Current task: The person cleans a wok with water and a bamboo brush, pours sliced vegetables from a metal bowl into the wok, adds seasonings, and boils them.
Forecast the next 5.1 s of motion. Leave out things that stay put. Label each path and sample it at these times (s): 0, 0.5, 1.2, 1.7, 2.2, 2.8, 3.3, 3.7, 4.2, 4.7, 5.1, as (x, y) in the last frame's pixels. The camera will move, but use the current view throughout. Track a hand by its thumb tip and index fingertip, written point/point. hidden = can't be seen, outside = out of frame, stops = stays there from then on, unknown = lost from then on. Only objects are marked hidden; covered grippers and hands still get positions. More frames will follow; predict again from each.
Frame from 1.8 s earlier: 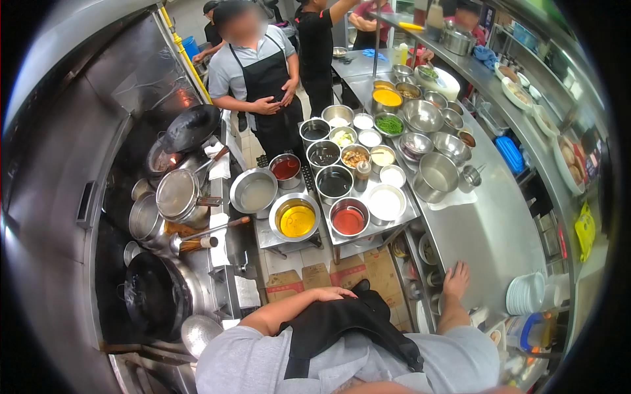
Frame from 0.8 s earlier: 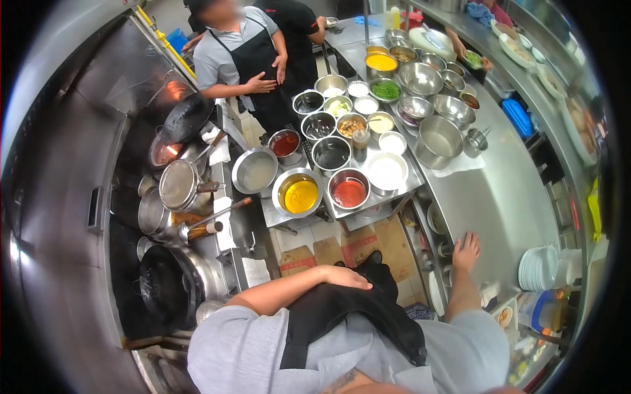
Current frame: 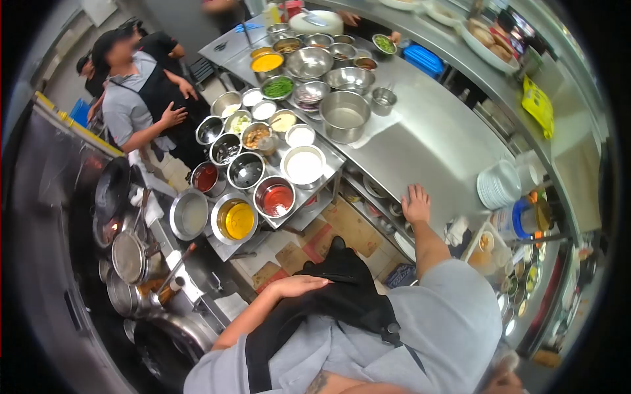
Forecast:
small metal bowl: (385, 44) (385, 44) (434, 117) (420, 150) (403, 173) (401, 181) (364, 184) (241, 300) (202, 379) (192, 388) (187, 388)
sliced green vegetables: (385, 44) (385, 44) (434, 117) (420, 151) (403, 173) (401, 181) (365, 186) (241, 300) (202, 379) (192, 388) (187, 388)
long metal ladle with wooden handle: (174, 273) (174, 273) (174, 273) (174, 273) (174, 273) (174, 273) (174, 273) (174, 273) (165, 285) (170, 266) (157, 283)
left hand: (325, 281)/(331, 281) (307, 256)/(309, 267) (344, 223)/(342, 227) (335, 230)/(336, 232) (231, 297)/(230, 297) (174, 338)/(173, 339) (273, 372)/(279, 379) (255, 371)/(255, 378) (216, 383)/(212, 374) outside/(196, 389) outside/(192, 387)
right hand: (405, 196)/(413, 184) (409, 195)/(416, 184) (433, 132)/(431, 134) (424, 166)/(421, 166) (426, 177)/(411, 183) (412, 175)/(406, 182) (390, 172)/(388, 172) (246, 282)/(246, 283) (173, 306)/(175, 304) (178, 277)/(179, 271) (169, 305)/(171, 304)

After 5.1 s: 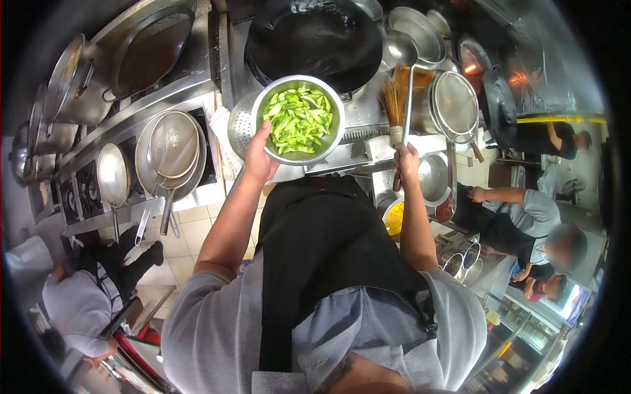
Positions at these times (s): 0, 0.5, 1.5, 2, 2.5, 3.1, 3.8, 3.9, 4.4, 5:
small metal bowl: (298, 120) (285, 125) (287, 146) (317, 146) (321, 150) (314, 163) (301, 141) (304, 137) (303, 132) (303, 126)
sliced green vegetables: (298, 120) (286, 126) (288, 147) (318, 146) (321, 151) (315, 163) (302, 142) (304, 137) (304, 132) (304, 126)
long metal ladle with wooden handle: (408, 103) (423, 56) (412, 53) (421, 76) (422, 57) (417, 50) (416, 73) (415, 80) (420, 78) (407, 52)
left hand: (265, 119)/(286, 109) (260, 126)/(273, 115) (263, 149)/(273, 137) (295, 145)/(305, 136) (300, 151)/(307, 141) (295, 168)/(300, 155) (277, 138)/(289, 131) (280, 133)/(292, 126) unknown
right hand: (400, 142)/(399, 146) (420, 73)/(414, 86) (427, 59)/(428, 65) (450, 96)/(447, 105) (440, 86)/(439, 95) (424, 54)/(416, 61) (443, 86)/(437, 90) (442, 96)/(435, 101) (430, 103)/(429, 114) (411, 57)/(411, 66)

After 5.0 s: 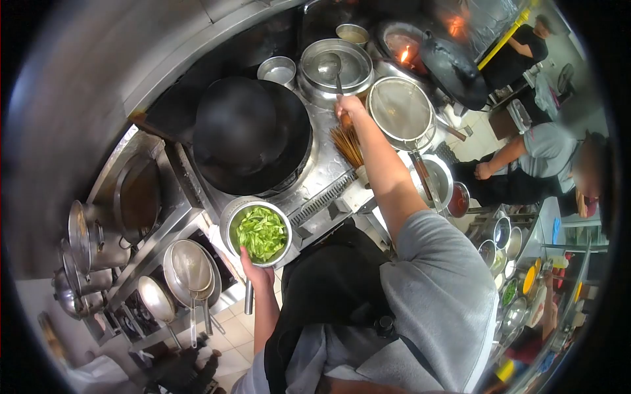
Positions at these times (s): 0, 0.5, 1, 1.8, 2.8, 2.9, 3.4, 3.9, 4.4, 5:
small metal bowl: (259, 233) (238, 194) (240, 154) (230, 194) (257, 235) (257, 234) (260, 233) (259, 238) (262, 243) (252, 235)
sliced green vegetables: (260, 233) (239, 195) (242, 156) (232, 195) (259, 235) (259, 234) (261, 233) (260, 238) (263, 244) (252, 235)
long metal ladle with wooden handle: (338, 85) (341, 81) (331, 110) (290, 148) (336, 84) (340, 83) (343, 82) (311, 123) (291, 140) (350, 142)
left hand: (240, 245)/(249, 232) (230, 207)/(223, 206) (222, 161)/(232, 158) (213, 209)/(216, 204) (248, 254)/(241, 243) (250, 255)/(240, 243) (246, 250)/(242, 242) (238, 252)/(243, 247) (242, 258)/(243, 251) (239, 238)/(240, 247)
right hand: (335, 97)/(340, 105) (351, 80)/(344, 84) (356, 109)/(343, 120) (308, 170)/(316, 177) (341, 85)/(339, 92) (346, 79)/(340, 84) (363, 77)/(353, 86) (341, 116)/(328, 131) (316, 157)/(318, 161) (374, 180)/(377, 167)

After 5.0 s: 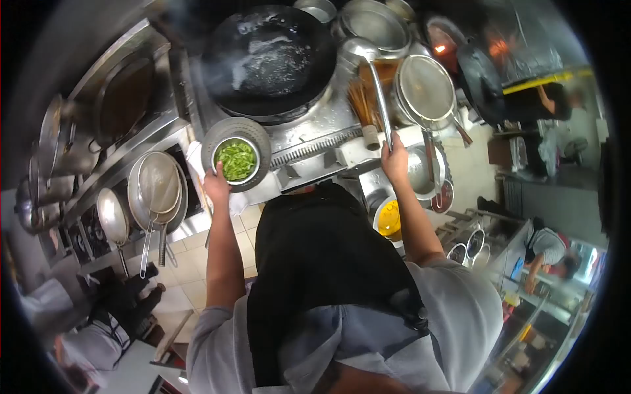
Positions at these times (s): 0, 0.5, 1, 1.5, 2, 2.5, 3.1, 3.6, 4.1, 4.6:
long metal ladle with wooden handle: (378, 94) (376, 106) (386, 119) stops
bamboo wok brush: (363, 113) (363, 113) (361, 111) (242, 68) (236, 65) (273, 65) (312, 36) (321, 37) (317, 45) (313, 47)
left hand: (222, 160)/(219, 171) (301, 123)/(293, 109) (308, 115)/(305, 110) (295, 119)/(295, 115) (291, 122)/(293, 115) (290, 110)/(296, 118) (289, 111)/(294, 113) (287, 109)/(294, 117) (268, 118)/(273, 118) (241, 123)/(247, 129)
right hand: (386, 140)/(392, 129) (386, 140)/(390, 132) (364, 133)/(371, 131) (270, 74)/(272, 73) (255, 67)/(261, 71) (284, 64)/(290, 58) (320, 52)/(323, 47) (342, 54)/(344, 49) (346, 60)/(340, 52) (338, 64)/(332, 53)

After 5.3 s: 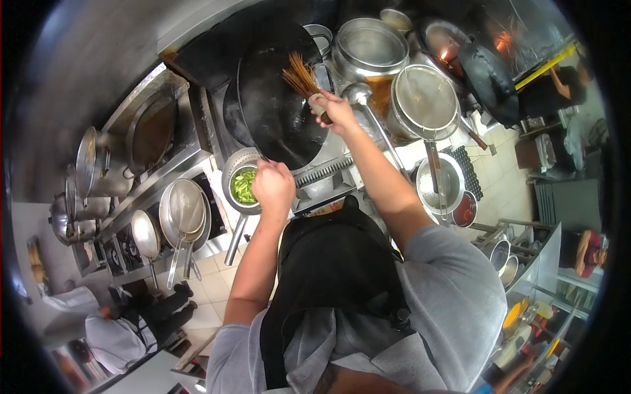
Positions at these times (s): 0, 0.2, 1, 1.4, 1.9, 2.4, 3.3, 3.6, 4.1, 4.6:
long metal ladle with wooden handle: (380, 131) (380, 131) (380, 131) (380, 131) (380, 131) (380, 131) (370, 80) (382, 13) (390, 30) (381, 56)
bamboo wok brush: (307, 85) (269, 108) (253, 104) (288, 27) (297, 34) (366, 130) (362, 144) stops
left hand: (277, 162)/(273, 165) (282, 170)/(279, 173) (291, 137)/(298, 149) (293, 137)/(283, 137) (300, 144)/(303, 135) (239, 188)/(238, 186) (223, 200)/(223, 199) (219, 201)/(219, 199) (217, 210)/(217, 208) (228, 198)/(225, 196)
right hand: (314, 99)/(317, 89) (294, 143)/(293, 120) (277, 108)/(277, 100) (293, 43)/(298, 45) (302, 50)/(306, 50) (368, 154)/(377, 137) (383, 137)/(390, 147) (401, 52)/(412, 55) (402, 73)/(412, 80) (372, 76)/(369, 82)

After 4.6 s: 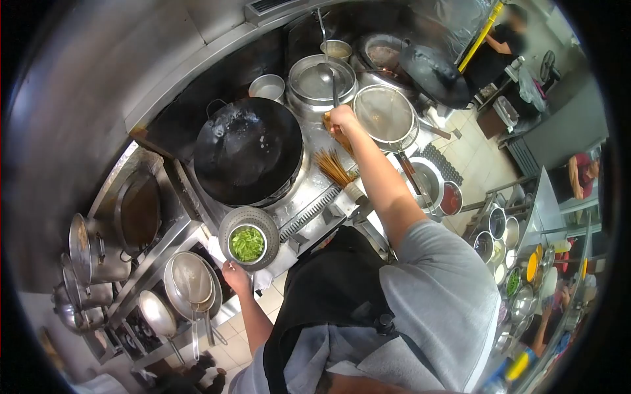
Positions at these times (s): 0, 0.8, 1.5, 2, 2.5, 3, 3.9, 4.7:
small metal bowl: (246, 243) (246, 243) (248, 243) (219, 260) (214, 259) (220, 245) (252, 153) (238, 142)
sliced green vegetables: (246, 243) (246, 243) (248, 243) (219, 260) (214, 259) (221, 245) (252, 154) (259, 154)
long metal ladle with wooden handle: (334, 91) (331, 91) (294, 140) (284, 154) (331, 95) (325, 94) (300, 137) (292, 129)
left hand: (232, 260)/(228, 258) (233, 261)/(232, 262) (232, 253)/(228, 252) (214, 276)/(210, 277) (210, 277)/(205, 277) (213, 264)/(209, 265) (240, 162)/(235, 158) (229, 148)/(230, 139)
right hand: (331, 112)/(330, 118) (346, 89)/(339, 89) (328, 142)/(317, 151) (314, 180)/(319, 189) (331, 117)/(338, 127) (332, 92)/(334, 92) (325, 138)/(322, 148) (316, 169)/(323, 174)

